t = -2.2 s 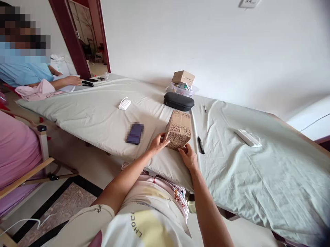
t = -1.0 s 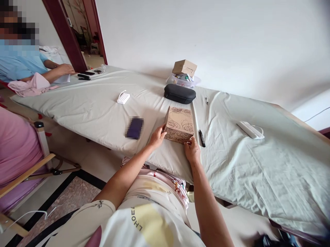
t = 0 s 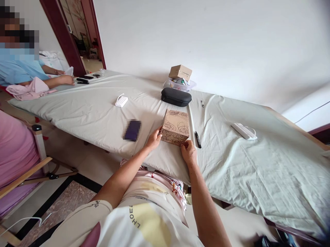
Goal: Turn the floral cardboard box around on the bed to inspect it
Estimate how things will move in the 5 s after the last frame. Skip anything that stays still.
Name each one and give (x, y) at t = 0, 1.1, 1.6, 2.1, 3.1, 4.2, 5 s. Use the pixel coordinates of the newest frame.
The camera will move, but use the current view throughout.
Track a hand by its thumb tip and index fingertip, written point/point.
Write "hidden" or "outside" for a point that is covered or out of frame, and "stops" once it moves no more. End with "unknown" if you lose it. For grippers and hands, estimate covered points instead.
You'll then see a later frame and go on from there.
left hand: (162, 134)/(163, 127) (158, 138)/(163, 126) (164, 132)/(152, 103) (161, 107)/(153, 98) (164, 133)/(159, 123) (164, 137)/(166, 129) (159, 138)/(159, 130)
right hand: (182, 145)/(184, 144) (183, 146)/(184, 145) (202, 150)/(230, 128) (211, 129)/(218, 118) (181, 143)/(182, 134) (197, 139)/(196, 140) (187, 146)/(189, 140)

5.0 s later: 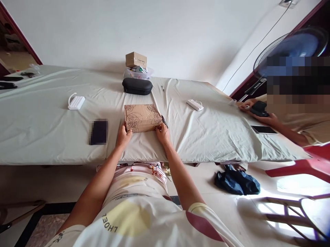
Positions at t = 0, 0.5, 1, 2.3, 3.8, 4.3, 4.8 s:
left hand: (130, 130)/(128, 122) (128, 132)/(127, 122) (128, 130)/(127, 121) (125, 128)/(125, 124) (130, 128)/(131, 118) (123, 126)/(119, 118) (123, 127)/(123, 124)

